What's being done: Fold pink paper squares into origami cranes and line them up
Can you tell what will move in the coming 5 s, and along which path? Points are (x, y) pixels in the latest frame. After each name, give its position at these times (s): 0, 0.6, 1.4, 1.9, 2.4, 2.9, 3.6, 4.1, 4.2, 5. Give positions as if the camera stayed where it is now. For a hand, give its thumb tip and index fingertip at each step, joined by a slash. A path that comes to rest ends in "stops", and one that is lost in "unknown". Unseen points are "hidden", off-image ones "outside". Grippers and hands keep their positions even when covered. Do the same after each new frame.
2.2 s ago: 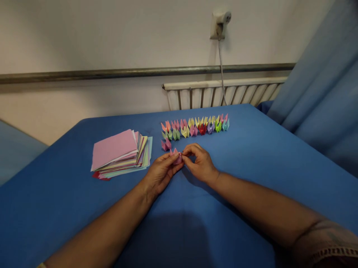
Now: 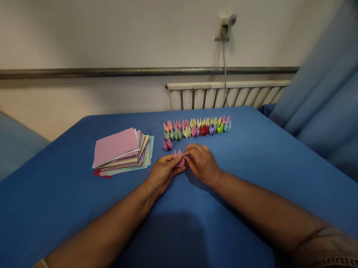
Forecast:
right hand: (187, 156)/(184, 158) (186, 157)/(184, 158) (186, 156)/(185, 157) (185, 158)/(184, 157) (185, 159)/(183, 159) (186, 155)/(185, 150) (187, 157)/(184, 157) stops

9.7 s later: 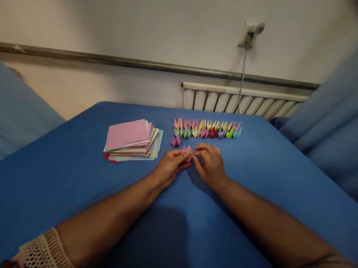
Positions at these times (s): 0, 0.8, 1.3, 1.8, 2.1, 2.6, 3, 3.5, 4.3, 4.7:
left hand: (192, 152)/(192, 156) (191, 150)/(192, 152) (192, 151)/(191, 152) (190, 151)/(189, 152) (192, 152)/(192, 152) (191, 150)/(191, 146) (192, 154)/(193, 149) (193, 155)/(194, 151) (193, 156)/(194, 153) (192, 153)/(191, 152)

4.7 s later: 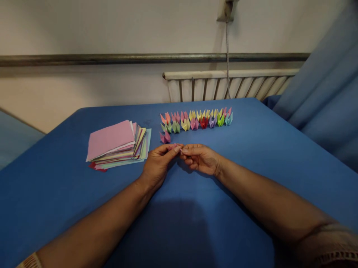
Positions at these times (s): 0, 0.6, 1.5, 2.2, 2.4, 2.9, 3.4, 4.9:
right hand: (182, 153)/(184, 154) (180, 151)/(180, 153) (182, 151)/(182, 153) (182, 150)/(183, 154) (184, 150)/(183, 150) (184, 148)/(185, 151) (185, 147)/(185, 149) (185, 147)/(187, 144)

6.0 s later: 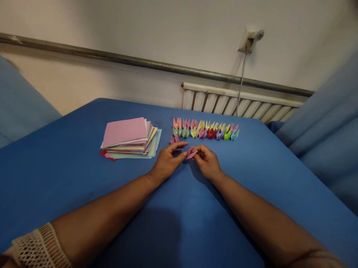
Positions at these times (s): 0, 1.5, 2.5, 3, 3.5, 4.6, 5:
pink origami crane: (191, 153) (188, 158) (188, 157) (190, 162) (187, 168) (185, 168) (185, 165)
left hand: (190, 154)/(189, 145) (185, 160)/(185, 159) (185, 159)/(184, 159) (188, 155)/(191, 152) (190, 157)/(187, 161) (190, 158)/(186, 155) (188, 156)/(184, 154)
right hand: (193, 154)/(191, 153) (194, 160)/(194, 161) (194, 159)/(195, 160) (191, 162)/(193, 161) (188, 166)/(190, 165) stops

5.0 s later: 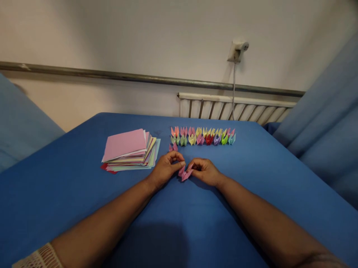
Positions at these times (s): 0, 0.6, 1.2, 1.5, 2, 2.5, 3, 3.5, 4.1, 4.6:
pink origami crane: (185, 173) (189, 164) (194, 163) (187, 151) (181, 151) stops
left hand: (187, 164)/(183, 162) (184, 160)/(184, 157) (181, 168)/(186, 167) (183, 182)/(190, 186) (184, 181)/(191, 185) (183, 181)/(191, 184) (184, 181)/(191, 184) (183, 180)/(190, 184) (183, 177)/(191, 179) (133, 150)/(129, 145)
right hand: (187, 172)/(188, 172) (192, 163)/(195, 166) (197, 164)/(198, 164) (191, 151)/(192, 153) (186, 150)/(188, 152) (186, 151)/(186, 153) (186, 150)/(186, 152) (186, 152)/(186, 151) (196, 174)/(195, 172) (195, 174)/(194, 172)

